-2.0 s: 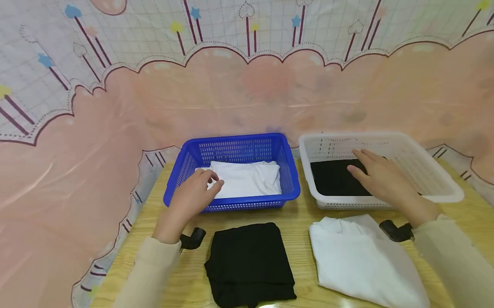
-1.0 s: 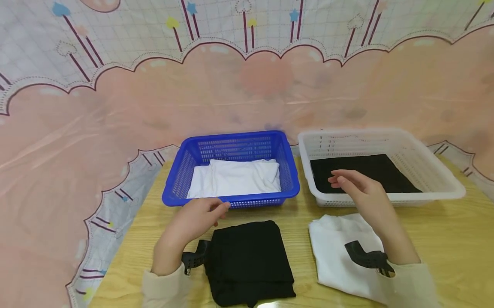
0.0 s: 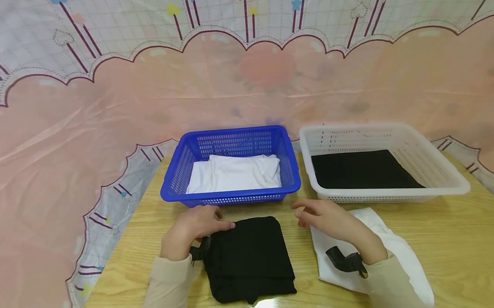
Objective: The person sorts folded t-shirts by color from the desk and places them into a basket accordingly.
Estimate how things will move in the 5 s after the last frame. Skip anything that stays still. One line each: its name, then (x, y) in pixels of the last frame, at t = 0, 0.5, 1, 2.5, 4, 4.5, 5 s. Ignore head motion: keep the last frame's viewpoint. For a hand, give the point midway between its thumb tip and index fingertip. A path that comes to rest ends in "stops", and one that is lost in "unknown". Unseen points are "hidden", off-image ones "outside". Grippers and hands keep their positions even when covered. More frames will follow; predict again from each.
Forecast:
folded black t-shirt: (251, 258) (252, 259) (252, 257) (260, 241) (266, 244) (266, 236) (264, 222)
left hand: (224, 223) (234, 228) (236, 223) (242, 215) (247, 216) (243, 204) (241, 182)
right hand: (288, 212) (272, 232) (267, 234) (269, 220) (280, 224) (287, 215) (287, 204)

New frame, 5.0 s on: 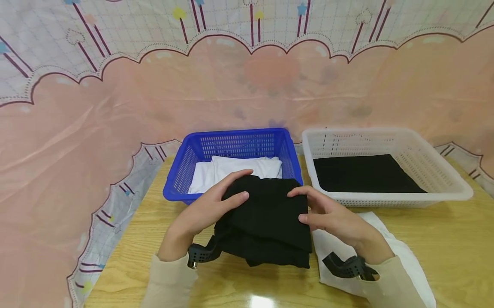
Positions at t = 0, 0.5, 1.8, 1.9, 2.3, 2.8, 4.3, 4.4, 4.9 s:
folded black t-shirt: (266, 222) (275, 202) (293, 168) (296, 167) (309, 165) (324, 158) (338, 160) (339, 160) (344, 161)
left hand: (244, 181) (251, 158) (266, 148) (267, 144) (281, 146) (293, 145) (304, 161) (305, 161) (323, 161)
right hand: (289, 205) (299, 185) (317, 156) (320, 154) (332, 151) (354, 145) (355, 164) (355, 164) (359, 162)

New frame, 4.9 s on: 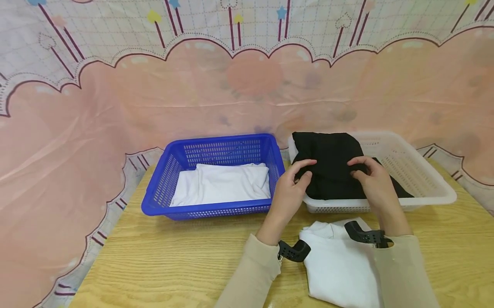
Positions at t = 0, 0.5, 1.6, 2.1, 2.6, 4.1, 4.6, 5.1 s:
folded black t-shirt: (330, 165) (335, 166) (338, 169) (339, 171) (338, 174) stops
left hand: (308, 165) (319, 170) (328, 182) (324, 183) (322, 188) (322, 193) (326, 195) (329, 198)

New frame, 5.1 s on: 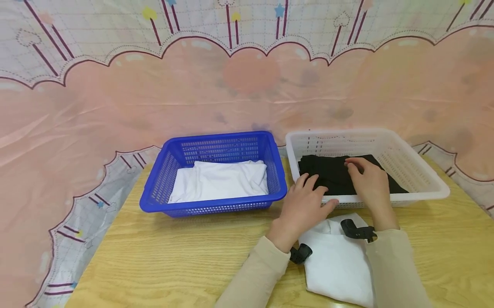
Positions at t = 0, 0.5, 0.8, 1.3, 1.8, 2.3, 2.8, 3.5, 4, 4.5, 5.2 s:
folded white t-shirt: (347, 258) (347, 258) (347, 258) (347, 258) (347, 258) (347, 259) (336, 259) (331, 258) (334, 259) (330, 256) (322, 251)
left hand: (325, 196) (321, 202) (311, 203) (302, 214) (292, 238) (302, 251) (298, 233) (289, 225) (300, 238) (296, 230) (287, 220)
right hand: (343, 160) (355, 167) (363, 183) (362, 215) (358, 227) (350, 226) (342, 229) (344, 231) (343, 231) (341, 231) (342, 239)

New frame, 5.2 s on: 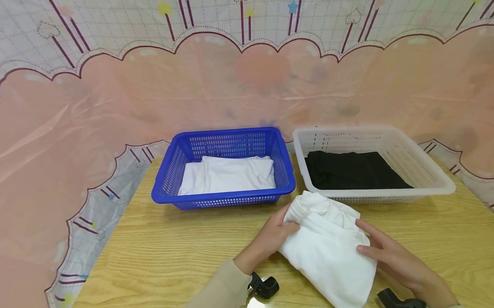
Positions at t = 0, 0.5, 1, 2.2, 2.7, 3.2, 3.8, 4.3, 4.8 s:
folded white t-shirt: (330, 245) (325, 238) (323, 229) (276, 186) (269, 169) (247, 150) (233, 145) (230, 149) (229, 157)
left hand: (295, 213) (289, 203) (282, 194) (241, 159) (230, 143) (203, 134) (194, 132) (194, 137) (189, 155)
right hand: (350, 233) (346, 230) (346, 222) (304, 172) (297, 152) (286, 143) (260, 145) (257, 147) (261, 156)

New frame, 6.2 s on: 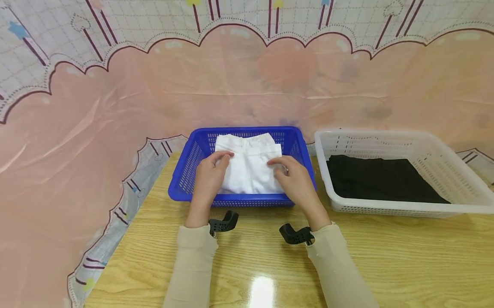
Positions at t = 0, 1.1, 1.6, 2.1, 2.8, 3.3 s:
left hand: (226, 154) (228, 156) (228, 158) (225, 159) (228, 162) (229, 164)

